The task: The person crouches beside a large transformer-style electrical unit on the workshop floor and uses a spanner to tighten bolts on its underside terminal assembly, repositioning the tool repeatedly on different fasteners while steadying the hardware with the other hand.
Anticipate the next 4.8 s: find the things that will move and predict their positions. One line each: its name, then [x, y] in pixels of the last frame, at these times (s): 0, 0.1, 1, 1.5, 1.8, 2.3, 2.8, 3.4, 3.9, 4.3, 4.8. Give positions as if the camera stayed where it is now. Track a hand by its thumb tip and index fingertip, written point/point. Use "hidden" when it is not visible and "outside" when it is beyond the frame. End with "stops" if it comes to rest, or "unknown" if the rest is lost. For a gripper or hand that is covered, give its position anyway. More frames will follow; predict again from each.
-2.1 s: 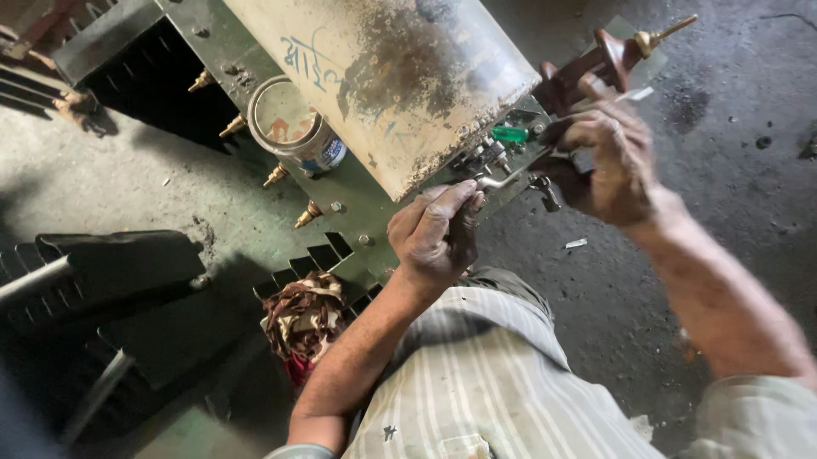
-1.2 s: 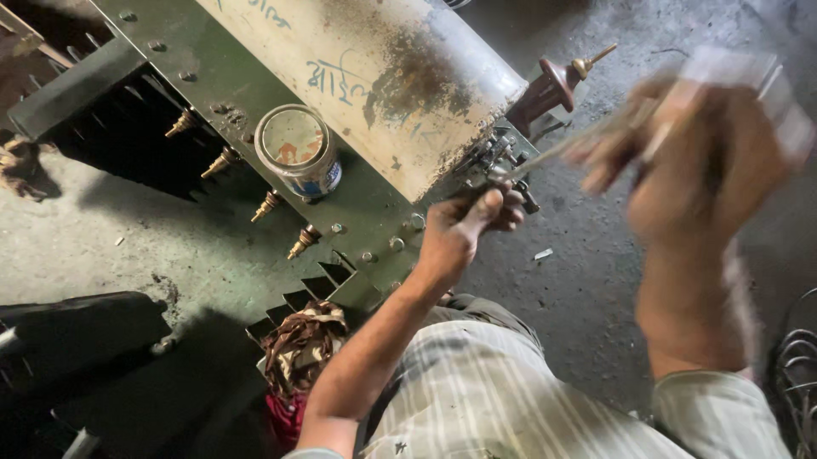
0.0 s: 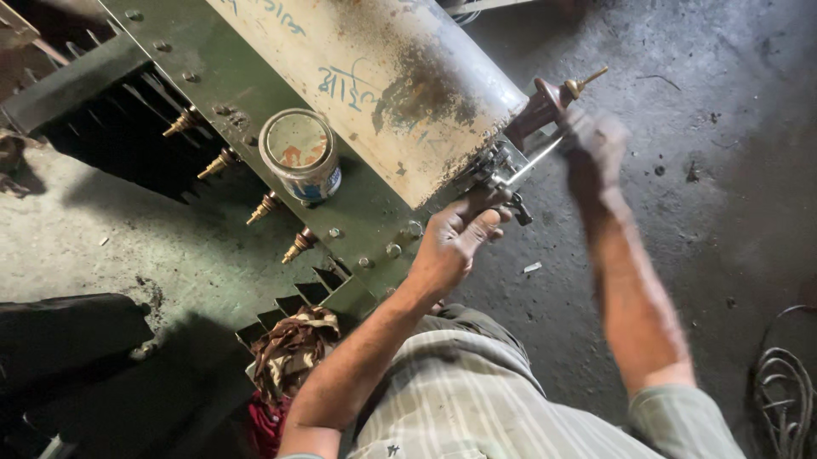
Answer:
silver offset ring spanner: [543, 154] [523, 174] [462, 263] [533, 173] [486, 222] [542, 185] [598, 186] [554, 211] [535, 182] [525, 178] [529, 177]
left hand: [495, 213]/[505, 199] [492, 208]/[503, 199] [417, 230]/[420, 215] [464, 237]/[469, 225] [478, 240]/[470, 213] [494, 201]/[491, 196] [481, 202]/[497, 192] [468, 210]/[475, 215] [477, 227]/[476, 217] [473, 223]/[466, 218] [469, 211]/[463, 199]
right hand: [575, 108]/[570, 110] [540, 144]/[529, 143] [422, 359]/[414, 348] [569, 132]/[555, 128] [458, 245]/[451, 233] [535, 164]/[531, 158] [608, 171]/[600, 163] [566, 203]/[557, 192] [543, 172]/[555, 158] [537, 167]/[547, 154] [546, 167]/[555, 151]

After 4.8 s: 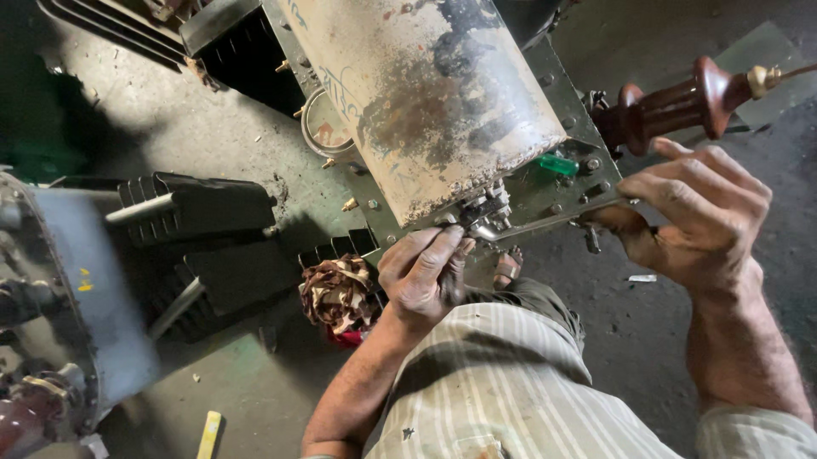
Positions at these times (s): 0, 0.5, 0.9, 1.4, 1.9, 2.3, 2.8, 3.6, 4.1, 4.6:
silver offset ring spanner: [577, 212] [546, 210] [511, 211] [438, 289] [686, 176] [681, 186] [690, 190] [566, 203] [438, 278] [668, 168]
left hand: [468, 240]/[457, 228] [468, 235]/[453, 228] [473, 230]/[459, 224] [432, 242]/[459, 233] [480, 249]/[533, 218] [483, 247]/[527, 221] [505, 222]/[523, 221] [495, 228]/[514, 227] [392, 246]/[406, 233] [451, 273]/[464, 254]
right hand: [602, 206]/[626, 187] [562, 196]/[579, 180] [525, 199]/[535, 198] [369, 347]/[368, 336] outside [795, 139]/[815, 151] outside [588, 175]/[563, 169] [361, 333]/[367, 326] outside

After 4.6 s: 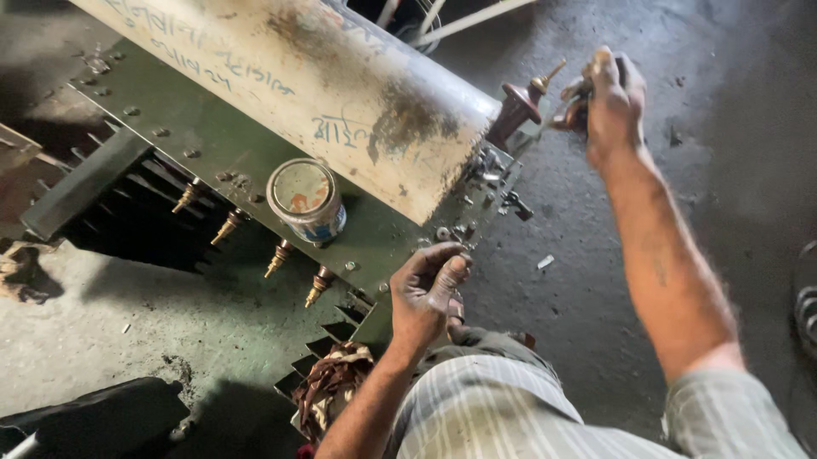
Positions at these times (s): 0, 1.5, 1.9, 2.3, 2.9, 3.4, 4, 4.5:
silver offset ring spanner: [543, 128] [524, 277] [588, 178] [577, 152] [555, 186] [538, 181] [569, 157] [568, 137]
left hand: [461, 262]/[459, 248] [505, 276]/[512, 254] [481, 230]/[491, 220] [488, 202]/[502, 194] [495, 201]/[506, 191] [502, 202]/[514, 196] [492, 195]/[509, 189] [500, 192]/[507, 189]
right hand: [610, 33]/[591, 48] [528, 293]/[514, 285] [575, 178]/[564, 178] [554, 166]/[553, 147] [523, 202]/[540, 185] [531, 180]/[529, 177] [540, 162]/[554, 144] [554, 154]/[561, 144]

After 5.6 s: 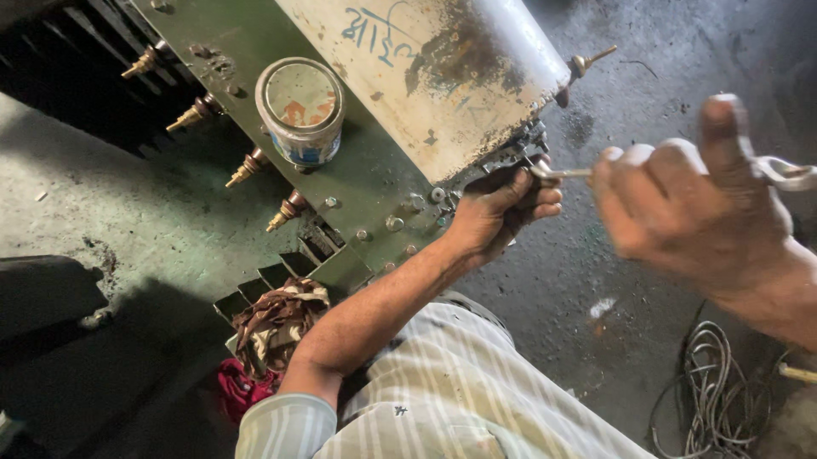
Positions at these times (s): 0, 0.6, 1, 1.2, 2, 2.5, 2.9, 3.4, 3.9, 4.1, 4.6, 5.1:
silver offset ring spanner: [645, 172] [553, 194] [619, 162] [629, 132] [644, 166] [584, 204] [544, 222] [603, 193] [590, 128] [592, 131] [633, 171] [587, 178]
left hand: [520, 172]/[543, 166] [521, 172]/[554, 177] [516, 172]/[533, 166] [509, 170]/[528, 168] [520, 184]/[539, 185] [514, 184]/[532, 167] [524, 193]/[545, 179] [513, 179]/[524, 165] [503, 175]/[515, 172] [500, 172]/[517, 169] [501, 174]/[524, 172] [513, 176]/[526, 170]
right hand: [611, 162]/[627, 158] [522, 199]/[562, 181] [563, 179]/[584, 165] [592, 141]/[598, 140] [627, 158]/[626, 159] [561, 190]/[589, 192] [554, 195]/[566, 185] [543, 204]/[581, 174] [582, 127]/[580, 132] [578, 134]/[579, 139] [588, 167]/[609, 160] [561, 172]/[599, 178]

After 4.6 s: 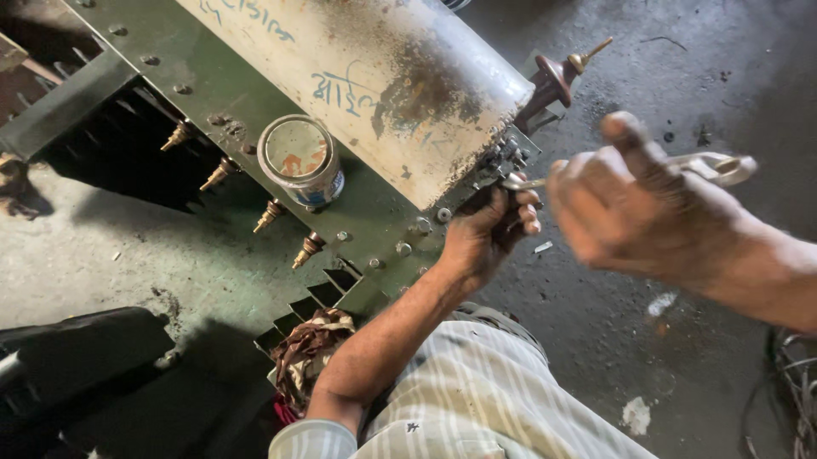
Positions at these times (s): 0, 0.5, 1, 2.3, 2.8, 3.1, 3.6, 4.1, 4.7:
silver offset ring spanner: [613, 175] [569, 187] [596, 123] [571, 125] [608, 169] [534, 202] [615, 134] [602, 200] [558, 169]
left hand: [494, 190]/[518, 184] [510, 189]/[523, 181] [507, 187]/[526, 185] [493, 179]/[508, 175] [495, 184]/[515, 174] [503, 204]/[515, 184] [497, 191]/[514, 185] [468, 222]/[484, 221] [464, 208]/[469, 188]
right hand: [567, 177]/[587, 166] [542, 184]/[581, 185] [576, 138]/[580, 142] [552, 137]/[556, 140] [562, 178]/[592, 184] [495, 221]/[559, 193] [559, 161]/[572, 154] [566, 191]/[561, 194] [535, 166]/[551, 183]

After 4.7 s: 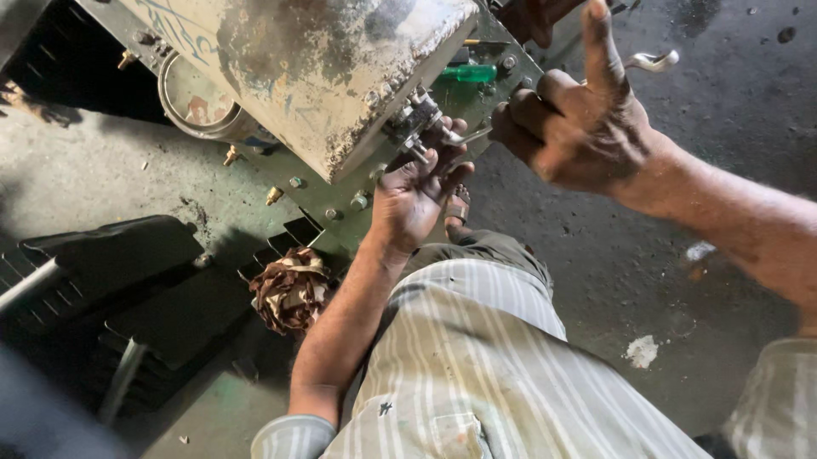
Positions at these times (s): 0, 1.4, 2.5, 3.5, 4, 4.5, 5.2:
silver offset ring spanner: [543, 111] [499, 115] [519, 97] [497, 123] [562, 81] [529, 76] [483, 97]
left hand: [427, 152]/[440, 124] [412, 153]/[411, 116] [433, 152]/[430, 139] [432, 143]/[417, 129] [427, 140]/[418, 124] stops
right hand: [511, 105]/[533, 129] [474, 122]/[473, 116] [505, 103]/[540, 121] [477, 119]/[479, 119] [511, 96]/[530, 101] [505, 74]/[541, 105] [463, 105]/[458, 92]

